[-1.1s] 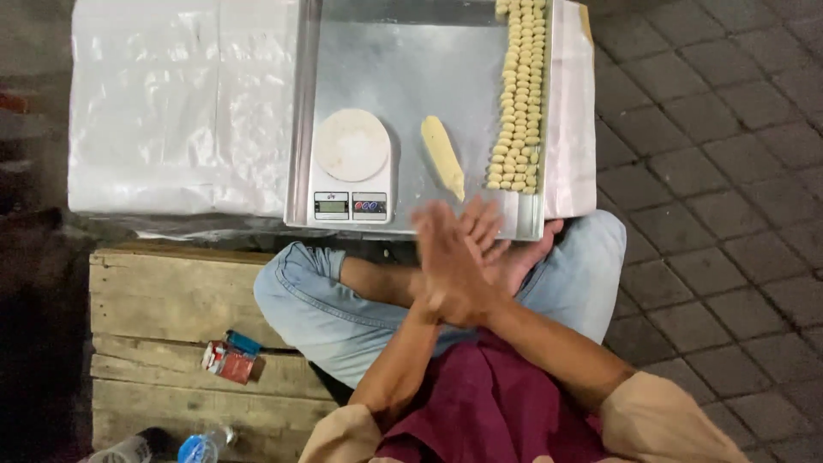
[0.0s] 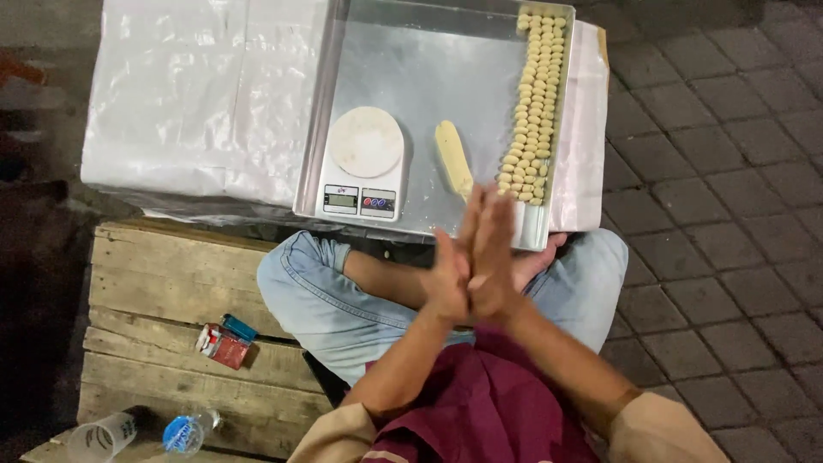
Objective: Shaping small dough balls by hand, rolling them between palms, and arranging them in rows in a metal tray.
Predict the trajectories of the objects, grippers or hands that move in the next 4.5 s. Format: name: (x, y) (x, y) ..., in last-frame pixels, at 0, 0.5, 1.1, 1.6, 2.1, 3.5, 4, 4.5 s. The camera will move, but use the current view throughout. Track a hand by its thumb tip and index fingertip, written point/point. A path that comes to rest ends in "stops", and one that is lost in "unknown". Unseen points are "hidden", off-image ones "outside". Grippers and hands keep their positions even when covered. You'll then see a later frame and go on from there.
left hand: (449, 211)/(483, 203) (450, 241)/(492, 213) (488, 265)/(504, 216) (451, 256)/(476, 212) (472, 253)/(480, 224) (449, 189)/(467, 190) (458, 182)/(471, 182) (451, 185)/(461, 186)
right hand: (481, 281)/(489, 198) (548, 244)/(533, 217) (498, 276)/(504, 200) (496, 277)/(502, 206) (488, 260)/(495, 201) (502, 149)/(508, 142) unknown

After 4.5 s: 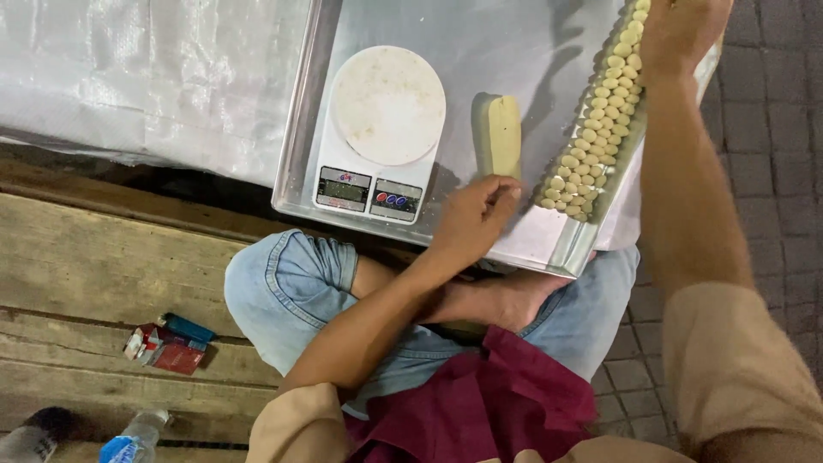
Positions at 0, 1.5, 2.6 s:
small piece of yellow dough: hidden (504, 191) (392, 100)
left hand: (510, 190)/(517, 188) (494, 192)/(512, 181) (419, 122)/(414, 112)
right hand: outside (500, 228)/(501, 218) (509, 225)/(510, 212)

